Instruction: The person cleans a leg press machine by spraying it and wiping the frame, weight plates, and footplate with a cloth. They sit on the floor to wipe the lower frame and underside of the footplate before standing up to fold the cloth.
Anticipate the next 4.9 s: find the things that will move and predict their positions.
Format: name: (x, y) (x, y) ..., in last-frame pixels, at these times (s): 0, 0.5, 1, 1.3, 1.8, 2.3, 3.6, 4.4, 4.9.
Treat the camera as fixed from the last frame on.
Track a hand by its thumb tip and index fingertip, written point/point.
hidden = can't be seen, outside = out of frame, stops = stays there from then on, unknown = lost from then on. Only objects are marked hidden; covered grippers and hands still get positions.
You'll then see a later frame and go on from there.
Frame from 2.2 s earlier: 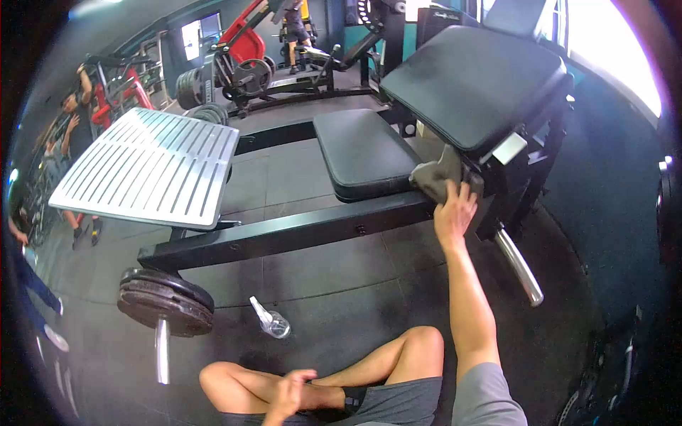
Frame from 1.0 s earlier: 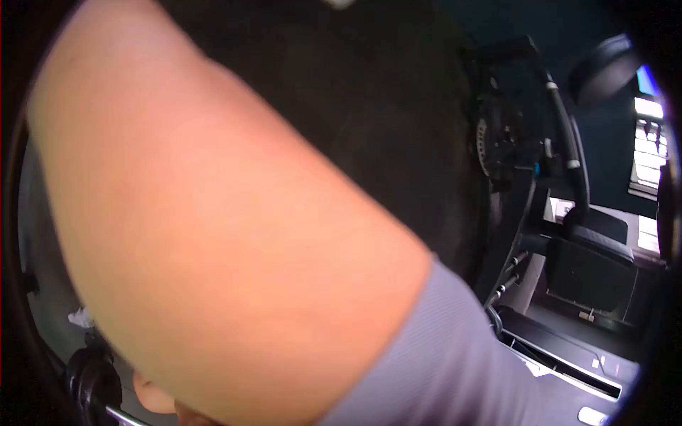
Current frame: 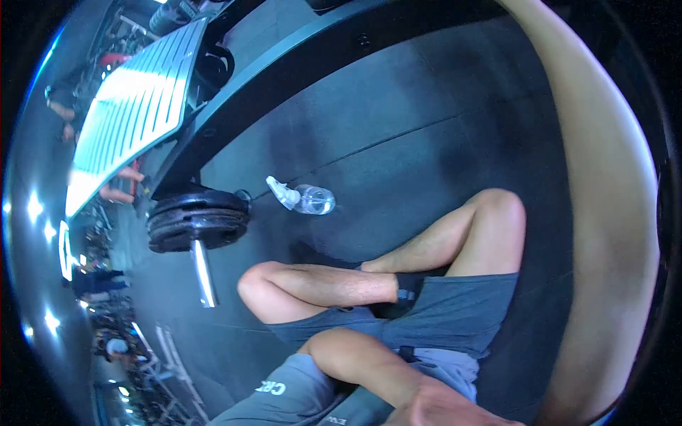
gray-brown cleaning cloth: hidden outside (343, 5) (279, 26) (230, 91) (280, 52) (594, 66) (595, 70) (594, 57)
left hand: outside (319, 217)/(379, 236) (207, 208)/(225, 197) (219, 204)/(240, 198) (223, 208)/(242, 205) (232, 202)/(249, 200) (295, 190)/(277, 180) (296, 189)/(278, 178) (296, 185)/(278, 174)
right hand: outside outside (379, 52)/(351, 15) (300, 51)/(277, 24) (247, 118)/(223, 89) (305, 62)/(269, 36) (570, 62)/(583, 67) (572, 67)/(579, 74) (576, 75)/(591, 77)

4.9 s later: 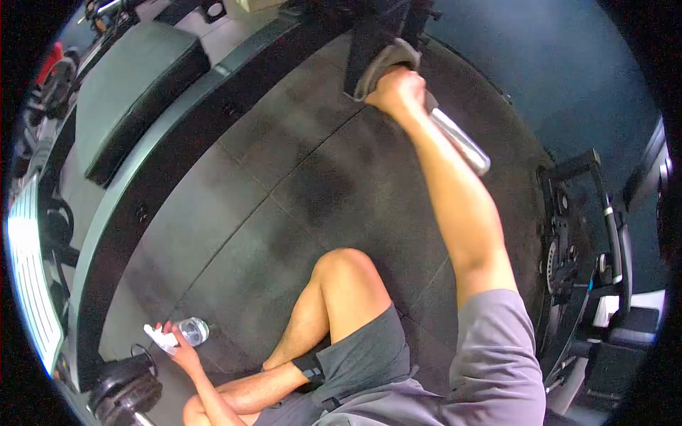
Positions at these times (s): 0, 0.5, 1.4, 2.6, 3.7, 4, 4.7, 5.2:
gray-brown cleaning cloth: (388, 64) (405, 84) (493, 112) (409, 91) (465, 138) (458, 175) (350, 92) outside
right hand: (369, 96)/(389, 86) (376, 88)/(386, 81) (467, 104)/(465, 57) (374, 91)/(402, 52) (453, 147)/(470, 123) (494, 172)/(470, 159) (380, 88)/(363, 76) outside

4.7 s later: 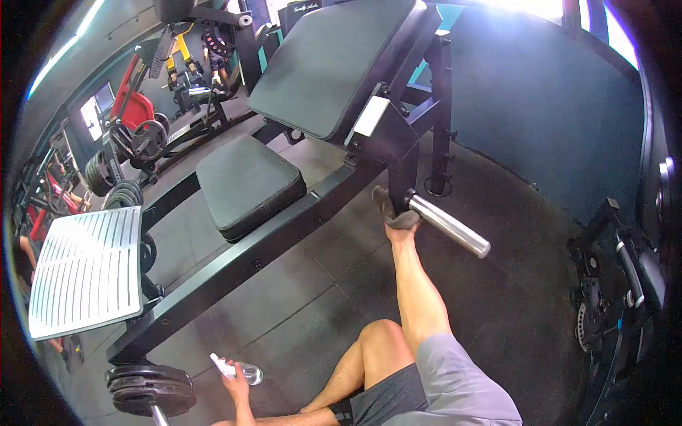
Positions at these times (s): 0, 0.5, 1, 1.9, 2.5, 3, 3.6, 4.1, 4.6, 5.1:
gray-brown cleaning cloth: (394, 211) (394, 133) (347, 145) (113, 359) (119, 344) (177, 307) (119, 341) (156, 330) (143, 340) (157, 328)
left hand: (237, 366)/(224, 359) (236, 366)/(224, 358) (240, 365)/(224, 356) (249, 361)/(234, 350) (246, 361)/(236, 355) (253, 359)/(241, 349) (248, 360)/(235, 350) (253, 361)/(239, 349) (258, 358)/(248, 347) (251, 359)/(242, 349)
right hand: (414, 206)/(403, 198) (397, 134)/(393, 127) (336, 146)/(357, 126) (114, 364)/(105, 354) (134, 361)/(117, 357) (197, 327)/(176, 317) (124, 352)/(118, 334) (172, 342)/(154, 327) (162, 356)/(147, 352) (178, 339)/(157, 337)

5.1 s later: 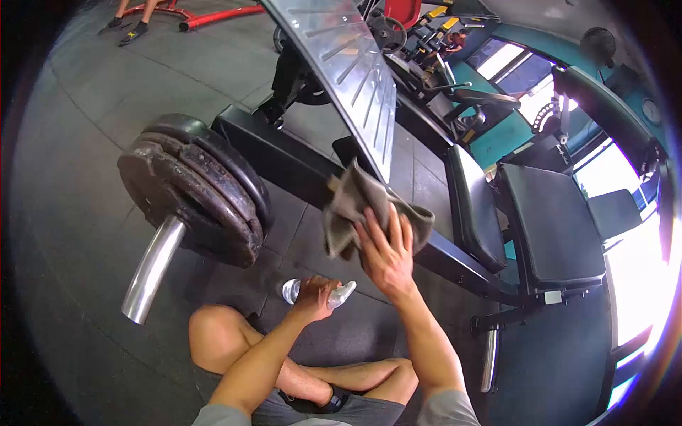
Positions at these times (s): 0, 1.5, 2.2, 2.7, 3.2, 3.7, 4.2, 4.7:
gray-brown cleaning cloth: (368, 213) (354, 57) (377, 120) (538, 219) (428, 194) (394, 164) (396, 135) (417, 182)
right hand: (370, 247)/(360, 219) (347, 41)/(361, 42) (379, 126)/(380, 125) (543, 227)/(536, 217) (442, 187)/(433, 185) (395, 145)/(388, 145) (397, 117)/(394, 116) (420, 176)/(424, 162)

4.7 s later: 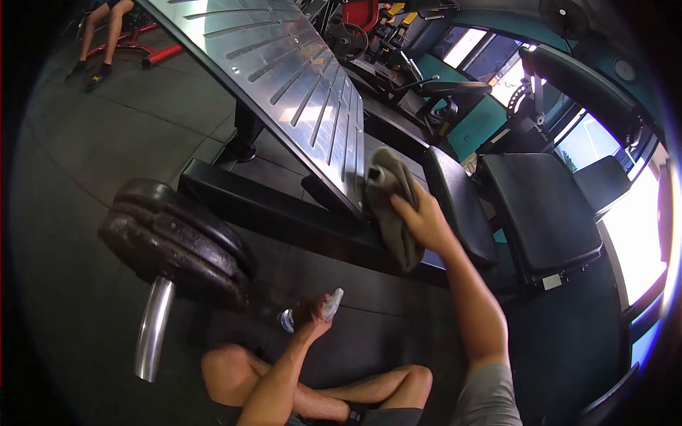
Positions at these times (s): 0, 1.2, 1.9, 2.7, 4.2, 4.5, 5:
gray-brown cleaning cloth: (392, 204) (486, 297) (422, 324) (502, 292) (529, 331) (530, 300) (519, 316)
clear spray bottle with white nozzle: (309, 312) (304, 316) (297, 318) stops
left hand: (330, 312)/(328, 299) (310, 311)/(312, 302) (299, 309)/(297, 288) (295, 305)/(290, 285) (300, 306)/(297, 293) (293, 305)/(288, 283) (293, 308)/(293, 294)
right hand: (394, 200)/(397, 182) (472, 307)/(485, 300) (438, 332)/(431, 327) (505, 291)/(505, 292) (532, 335)/(531, 329) (540, 298)/(534, 291) (518, 316)/(515, 315)

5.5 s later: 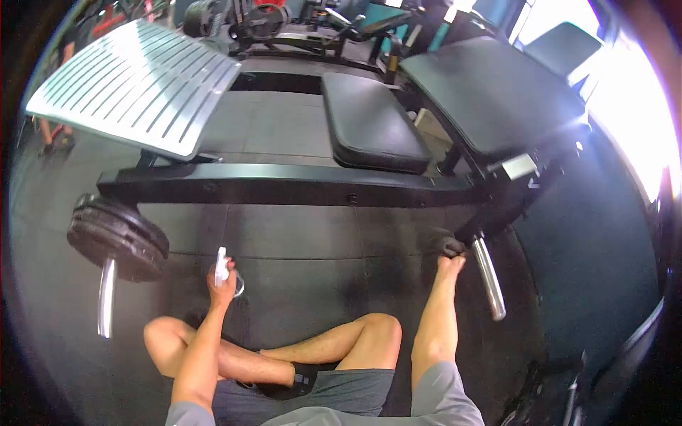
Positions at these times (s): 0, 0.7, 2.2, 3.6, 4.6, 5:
gray-brown cleaning cloth: (450, 246) (374, 218) (321, 176) (376, 212) (157, 206) (160, 204)
left hand: (229, 270)/(228, 260) (235, 268)/(228, 259) (230, 268)/(230, 258) (235, 267)/(233, 262) (245, 262)/(240, 259) (249, 264)/(244, 260)
right hand: (463, 248)/(457, 239) (407, 208)/(391, 200) (308, 203)/(312, 184) (382, 200)/(382, 195) (150, 204)/(153, 204) (156, 205)/(154, 199)

